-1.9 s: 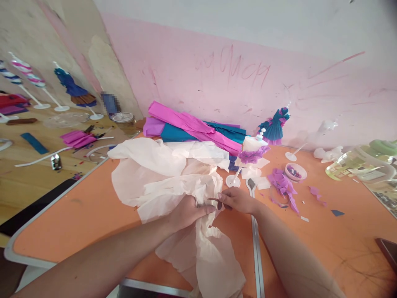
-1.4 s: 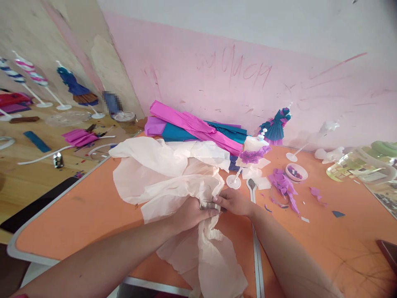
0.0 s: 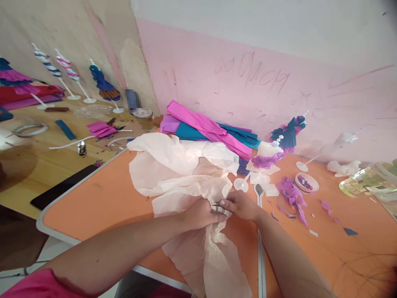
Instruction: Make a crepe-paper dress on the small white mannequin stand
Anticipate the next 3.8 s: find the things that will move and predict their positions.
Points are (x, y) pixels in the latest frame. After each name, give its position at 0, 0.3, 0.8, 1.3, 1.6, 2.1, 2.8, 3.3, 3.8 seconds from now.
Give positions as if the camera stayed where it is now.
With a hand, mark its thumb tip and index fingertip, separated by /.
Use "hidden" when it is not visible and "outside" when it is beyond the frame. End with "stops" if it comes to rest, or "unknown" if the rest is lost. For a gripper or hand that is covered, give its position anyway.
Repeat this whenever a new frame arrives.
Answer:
small thread snips: (218, 204) (221, 207) (218, 208) (225, 199) (223, 204) (221, 206) (224, 200) stops
left hand: (227, 218)/(229, 210) (227, 217)/(228, 209) (226, 220)/(228, 212) (221, 201)/(204, 210) (222, 210)/(209, 217) (221, 213)/(209, 217) (223, 211)/(209, 216) (225, 218)/(210, 220) (224, 217)/(207, 219)
right hand: (219, 203)/(230, 212) (220, 202)/(229, 213) (219, 205)/(226, 214) (227, 192)/(235, 209) (224, 198)/(234, 214) (221, 206)/(235, 212) (227, 193)/(230, 210) (224, 199)/(234, 216) (224, 201)/(237, 213)

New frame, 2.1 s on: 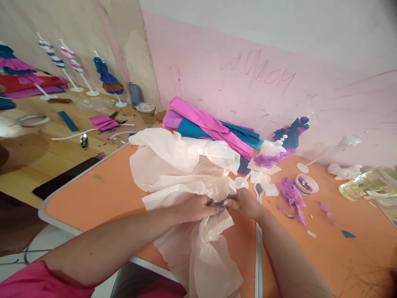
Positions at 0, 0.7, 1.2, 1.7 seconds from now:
right hand: (222, 204)/(235, 210) (228, 191)/(230, 208) (225, 197)/(233, 214) (225, 198)/(237, 211)

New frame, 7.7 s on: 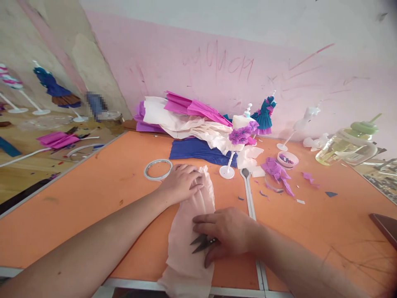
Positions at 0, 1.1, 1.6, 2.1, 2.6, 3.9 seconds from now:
small thread snips: (203, 242) (214, 233) (222, 197) (219, 198) (222, 200) (229, 212)
cream crepe paper piece: (191, 236) (187, 242) (181, 232) (188, 203) (189, 198) (192, 194)
left hand: (203, 185)/(202, 177) (208, 199)/(208, 167) (202, 184)/(198, 165) (189, 203)/(193, 173) (182, 192)/(181, 184) (197, 182)/(200, 164)
right hand: (205, 258)/(193, 233) (214, 245)/(199, 216) (220, 202)/(220, 197) (219, 203)/(223, 200) (221, 204)/(222, 197) (224, 198)/(224, 219)

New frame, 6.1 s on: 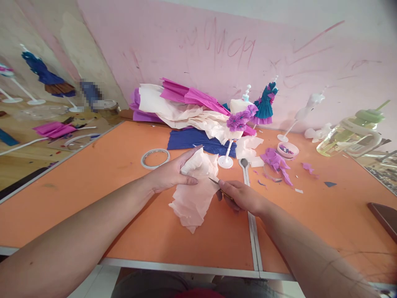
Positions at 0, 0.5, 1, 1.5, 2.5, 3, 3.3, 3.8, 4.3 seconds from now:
cream crepe paper piece: (195, 190) (199, 190) (201, 189) (203, 187) (207, 186) (208, 187) (208, 186) (210, 185) (211, 187)
left hand: (200, 181)/(202, 146) (204, 182)/(202, 145) (205, 181)/(203, 144) (207, 181)/(204, 145) (210, 185)/(203, 148) (213, 185)/(209, 152) (213, 184)/(208, 152) (213, 186)/(209, 150) (214, 188)/(208, 150)
right hand: (219, 179)/(221, 200) (217, 180)/(222, 198) (218, 182)/(227, 200) (219, 180)/(231, 197) (216, 182)/(230, 196) stops

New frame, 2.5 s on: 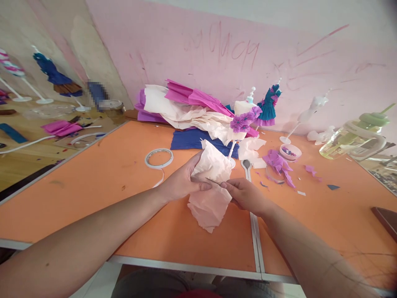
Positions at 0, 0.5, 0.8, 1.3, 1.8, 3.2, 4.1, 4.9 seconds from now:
cream crepe paper piece: (210, 186) (211, 187) (211, 186) (214, 185) (214, 188) (215, 194) (217, 203) (217, 206)
left hand: (213, 185)/(207, 148) (216, 185)/(212, 153) (216, 184)/(212, 153) (217, 186)/(213, 151) (218, 188)/(212, 151) (214, 184)/(216, 166) (217, 194)/(223, 169) (218, 198)/(224, 174)

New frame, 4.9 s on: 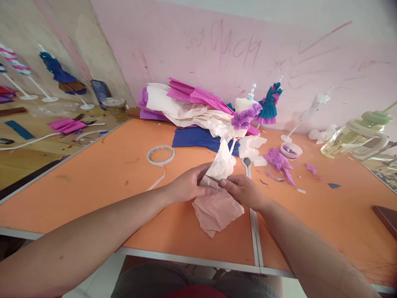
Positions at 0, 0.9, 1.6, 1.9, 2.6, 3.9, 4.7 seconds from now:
small thread snips: (218, 182) (225, 175) (236, 165) (244, 166) (241, 166) (248, 161) (232, 185)
cream crepe paper piece: (217, 200) (205, 167) (203, 154) (208, 165) (205, 181) (208, 165) (205, 170)
left hand: (218, 193)/(225, 170) (201, 156)/(198, 147) (189, 150)/(187, 137) (197, 157)/(197, 143) (199, 160)/(197, 138) (203, 159)/(203, 153) (202, 158)/(204, 158)
right hand: (219, 180)/(229, 194) (217, 180)/(216, 180) (229, 170)/(226, 180) (223, 176)/(235, 179) (226, 182)/(239, 176) (240, 163)/(236, 170) (220, 186)/(221, 175)

